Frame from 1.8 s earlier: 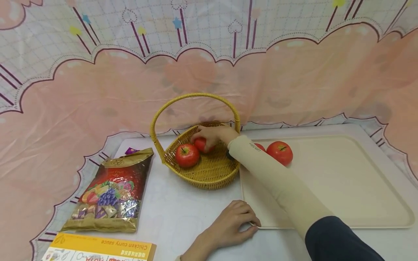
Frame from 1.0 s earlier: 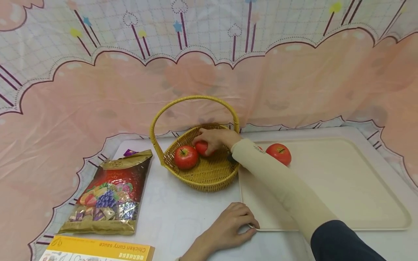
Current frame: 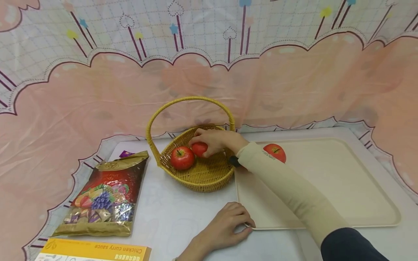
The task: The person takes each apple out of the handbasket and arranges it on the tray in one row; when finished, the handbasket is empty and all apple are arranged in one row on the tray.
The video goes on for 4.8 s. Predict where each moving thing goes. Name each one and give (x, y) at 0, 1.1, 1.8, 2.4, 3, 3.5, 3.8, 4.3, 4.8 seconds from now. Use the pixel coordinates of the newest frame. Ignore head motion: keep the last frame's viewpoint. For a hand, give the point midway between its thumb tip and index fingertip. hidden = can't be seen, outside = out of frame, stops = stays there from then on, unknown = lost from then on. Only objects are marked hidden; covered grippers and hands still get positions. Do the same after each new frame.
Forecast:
red apple: (201, 148) (208, 149) (214, 151) (221, 150) (227, 152) (233, 154) (240, 155) (252, 153) (263, 149)
right hand: (192, 151) (198, 152) (204, 154) (210, 154) (217, 157) (224, 159) (230, 160) (243, 157) (255, 153)

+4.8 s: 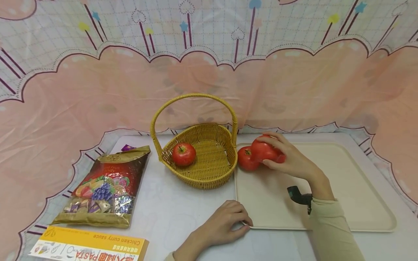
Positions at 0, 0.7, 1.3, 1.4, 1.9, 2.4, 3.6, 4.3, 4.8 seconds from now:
red apple: (264, 149) (272, 148) (281, 146) (283, 147) (290, 147) (296, 148) (297, 155) stops
right hand: (256, 153) (263, 147) (273, 145) (274, 145) (280, 145) (284, 146) (286, 152) (287, 150) (289, 149)

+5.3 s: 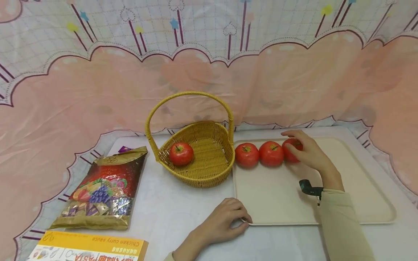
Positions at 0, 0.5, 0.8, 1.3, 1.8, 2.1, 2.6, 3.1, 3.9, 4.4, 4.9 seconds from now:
right hand: (279, 140) (260, 144) (247, 148) (225, 147) (208, 145) (198, 145) (186, 147) (177, 150) (172, 155) (169, 156) (169, 159)

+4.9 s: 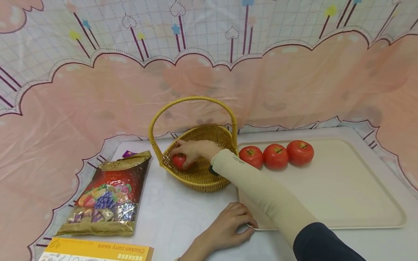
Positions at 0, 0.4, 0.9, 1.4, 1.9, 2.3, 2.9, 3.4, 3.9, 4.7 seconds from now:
red apple: (182, 159) (181, 160) (181, 161) (181, 161) (183, 161) (186, 159) (195, 158) (202, 158) (209, 157) (220, 157)
right hand: (172, 163) (172, 164) (173, 165) (173, 165) (175, 165) (177, 164) (186, 162) (192, 162) (199, 161) (209, 161)

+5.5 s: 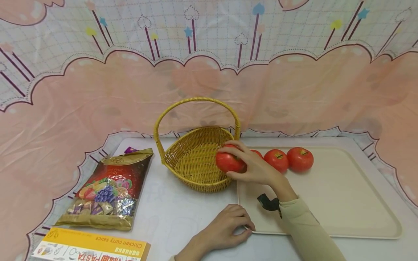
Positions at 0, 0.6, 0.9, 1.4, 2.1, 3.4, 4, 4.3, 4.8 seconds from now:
red apple: (231, 159) (240, 158) (244, 158) (254, 157) (267, 153) (287, 148) (294, 147) (299, 147) (305, 145)
right hand: (219, 163) (230, 161) (234, 160) (244, 158) (256, 153) (276, 145) (282, 144) (287, 144) (292, 142)

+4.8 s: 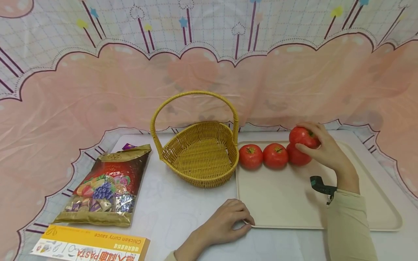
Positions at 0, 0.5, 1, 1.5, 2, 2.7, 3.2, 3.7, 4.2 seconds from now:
red apple: (304, 138) (312, 139) (316, 139) (322, 141) (324, 143) (326, 144) (324, 147) (323, 148) (322, 149)
right hand: (292, 135) (299, 135) (305, 136) (311, 136) (313, 137) (315, 139) (312, 143) stops

